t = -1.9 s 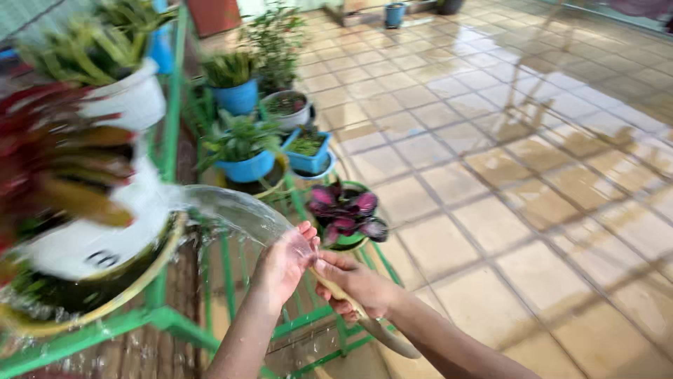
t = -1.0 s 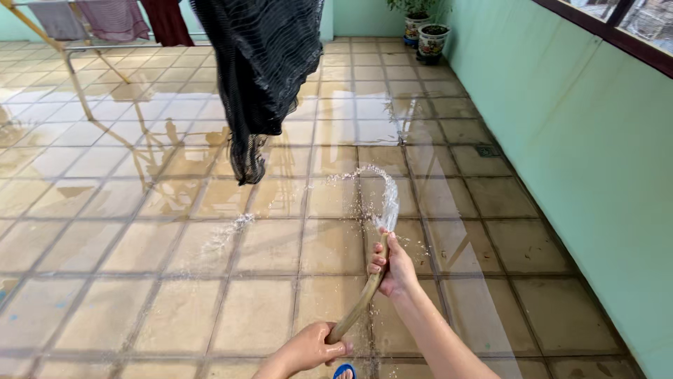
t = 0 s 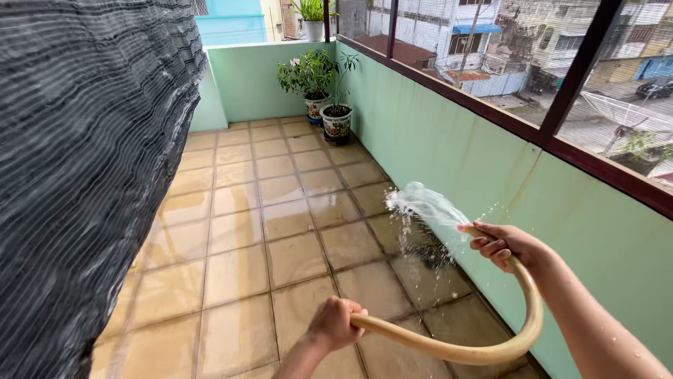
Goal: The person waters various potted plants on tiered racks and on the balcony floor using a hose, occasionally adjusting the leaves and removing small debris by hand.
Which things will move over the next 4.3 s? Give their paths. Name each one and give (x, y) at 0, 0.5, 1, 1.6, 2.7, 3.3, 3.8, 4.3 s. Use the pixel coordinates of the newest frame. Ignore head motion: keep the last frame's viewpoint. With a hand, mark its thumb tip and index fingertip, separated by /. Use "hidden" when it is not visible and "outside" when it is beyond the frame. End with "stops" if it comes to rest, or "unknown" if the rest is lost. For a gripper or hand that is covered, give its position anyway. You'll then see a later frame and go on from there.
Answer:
beige garden hose: (520, 339) (407, 162) (423, 105) (357, 126) (366, 115) (342, 115) stops
left hand: (365, 313)/(355, 325) (359, 129)/(354, 133) (379, 75)/(378, 76) (321, 131)/(318, 133) (340, 125)/(339, 128) (341, 121)/(342, 121) (340, 118)/(336, 119) (342, 116)/(338, 116)
right hand: (478, 224)/(463, 232) (411, 165)/(404, 166) (395, 125)/(395, 125) (377, 117)/(374, 118) (366, 106)/(365, 110) (342, 113)/(341, 115) (338, 113)/(337, 116) (344, 113)/(344, 117)

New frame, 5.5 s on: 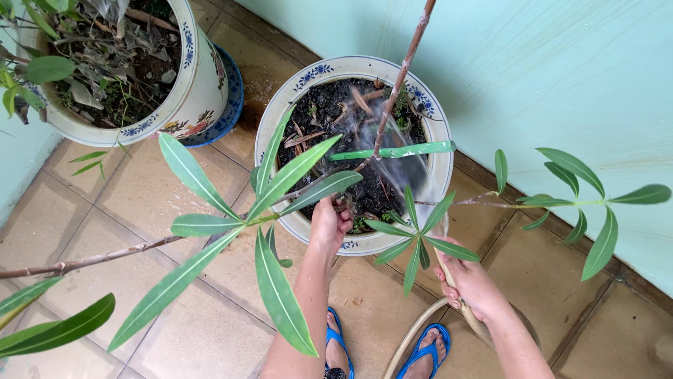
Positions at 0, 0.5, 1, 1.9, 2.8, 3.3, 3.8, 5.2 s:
beige garden hose: (468, 314) (511, 327) (531, 285) (508, 271) (500, 278) (493, 275) (469, 284) outside
small bunch of green weeds: (342, 205) (395, 176) (397, 126) (391, 96) (383, 96) (380, 114) (386, 153) (360, 249)
left hand: (333, 191)/(337, 203) (397, 184)/(398, 179) (408, 142)/(387, 135) (404, 100)/(381, 105) (388, 102)/(378, 101) (390, 121)/(383, 124) (395, 169)/(387, 159) (366, 229)/(372, 231)
right hand: (439, 251)/(432, 242) (486, 262)/(472, 258) (494, 226)/(481, 218) (470, 212)/(455, 212) (469, 224)/(454, 227) (472, 241)/(456, 241) (454, 256)/(439, 255) (364, 359)/(352, 340)

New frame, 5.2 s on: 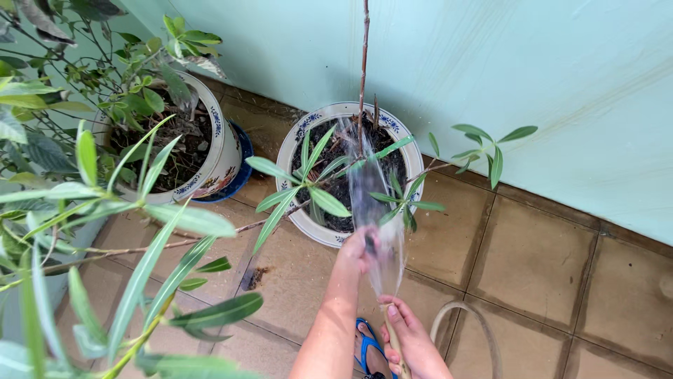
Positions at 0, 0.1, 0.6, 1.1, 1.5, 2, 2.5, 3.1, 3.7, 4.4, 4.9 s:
beige garden hose: (395, 342) (386, 350) outside outside outside outside outside outside outside outside outside
small bunch of green weeds: (370, 243) (365, 249) (210, 296) (104, 315) (99, 291) (133, 282) (140, 280) (94, 329) outside (204, 326) (16, 330)
left hand: (371, 227)/(376, 227) (370, 230)/(373, 231) (208, 275)/(213, 272) (88, 292)/(97, 287) (94, 267)/(104, 264) (129, 263)/(134, 266) (133, 264)/(144, 267) (91, 287)/(102, 293) (131, 372)/outside (195, 324)/(204, 274) outside/(15, 255)
right hand: (391, 309)/(379, 302) (385, 318)/(375, 311) outside outside (73, 375)/(82, 360) (117, 346)/(122, 334) (95, 348)/(99, 338) outside outside outside outside

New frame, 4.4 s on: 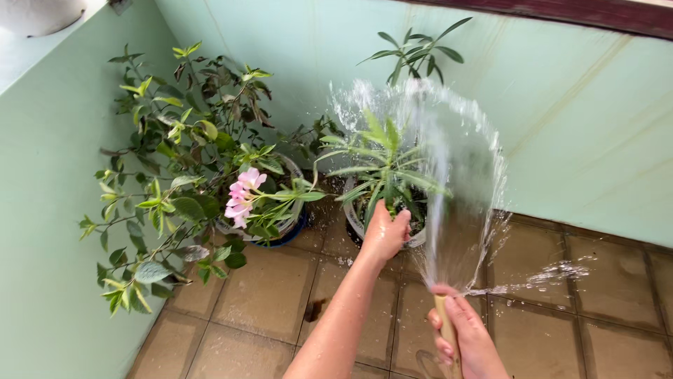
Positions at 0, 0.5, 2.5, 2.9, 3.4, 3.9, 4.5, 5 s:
beige garden hose: (448, 335) (362, 358) (260, 245) (220, 242) (181, 269) (147, 282) (155, 299) (174, 343)
small bunch of green weeds: (400, 221) (280, 260) (167, 183) (125, 183) (111, 188) (78, 186) (78, 197) (85, 208)
left hand: (404, 212)/(391, 203) (279, 232)/(274, 221) (143, 148)/(165, 154) (94, 145)/(121, 146) (77, 146)/(106, 148) (43, 143)/(75, 146) (43, 153)/(74, 156) (60, 171)/(89, 174)
right hand: (444, 303)/(427, 294) (356, 340)/(343, 336) (256, 226)/(242, 229) (188, 206)/(178, 210) (115, 197)/(114, 200) (73, 202)/(84, 205) (80, 219)/(90, 219) (105, 250)/(105, 247)

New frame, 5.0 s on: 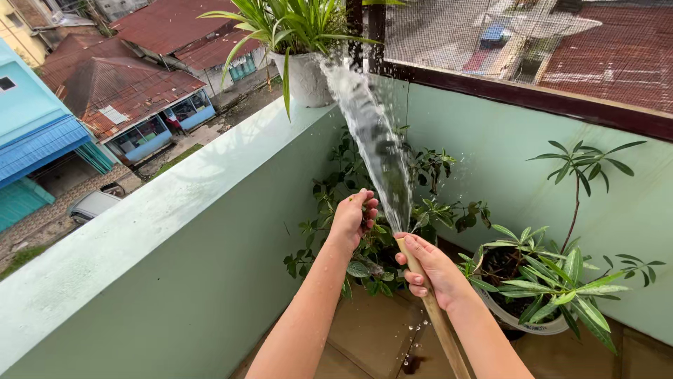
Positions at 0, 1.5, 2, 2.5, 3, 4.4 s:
beige garden hose: (433, 305) outside hidden hidden hidden hidden
small bunch of green weeds: (366, 215) outside hidden hidden hidden hidden
left hand: (365, 192)/(373, 197) outside unknown
right hand: (410, 239)/(397, 239) outside unknown

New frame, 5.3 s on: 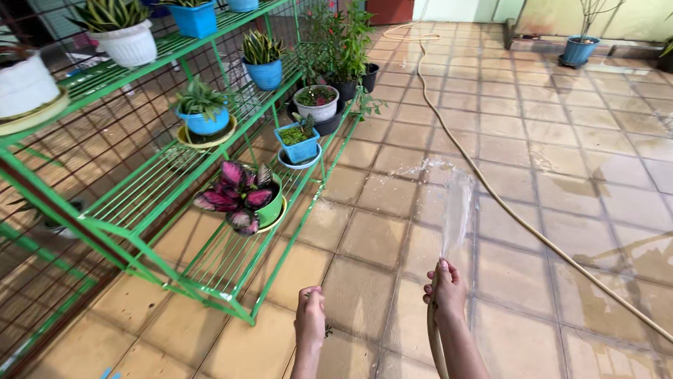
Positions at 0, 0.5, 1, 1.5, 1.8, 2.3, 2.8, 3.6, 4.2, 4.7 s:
beige garden hose: (433, 326) (401, 198) (413, 130) (421, 111) (414, 127) (406, 138) (415, 99) (417, 41) (406, 50) (419, 35)
small bunch of green weeds: (324, 324) (347, 180) (372, 119) (377, 124) (377, 175) (374, 204) (386, 130) (387, 52) (366, 68) (366, 68)
left hand: (318, 290)/(320, 292) (347, 176)/(350, 172) (374, 112)/(377, 111) (380, 120)/(380, 122) (381, 173)/(375, 175) (375, 203)/(372, 202) (391, 125)/(391, 126) (389, 45)/(389, 47) (363, 64)/(360, 68) (389, 53)/(387, 54)
right hand: (442, 263)/(439, 264) (414, 156)/(413, 157) (423, 105)/(422, 108) (427, 98)/(426, 102) (419, 119)/(418, 122) (412, 133)/(410, 135) (422, 93)/(421, 96) (424, 29)/(422, 31) (410, 46)/(409, 50) (424, 30)/(423, 33)

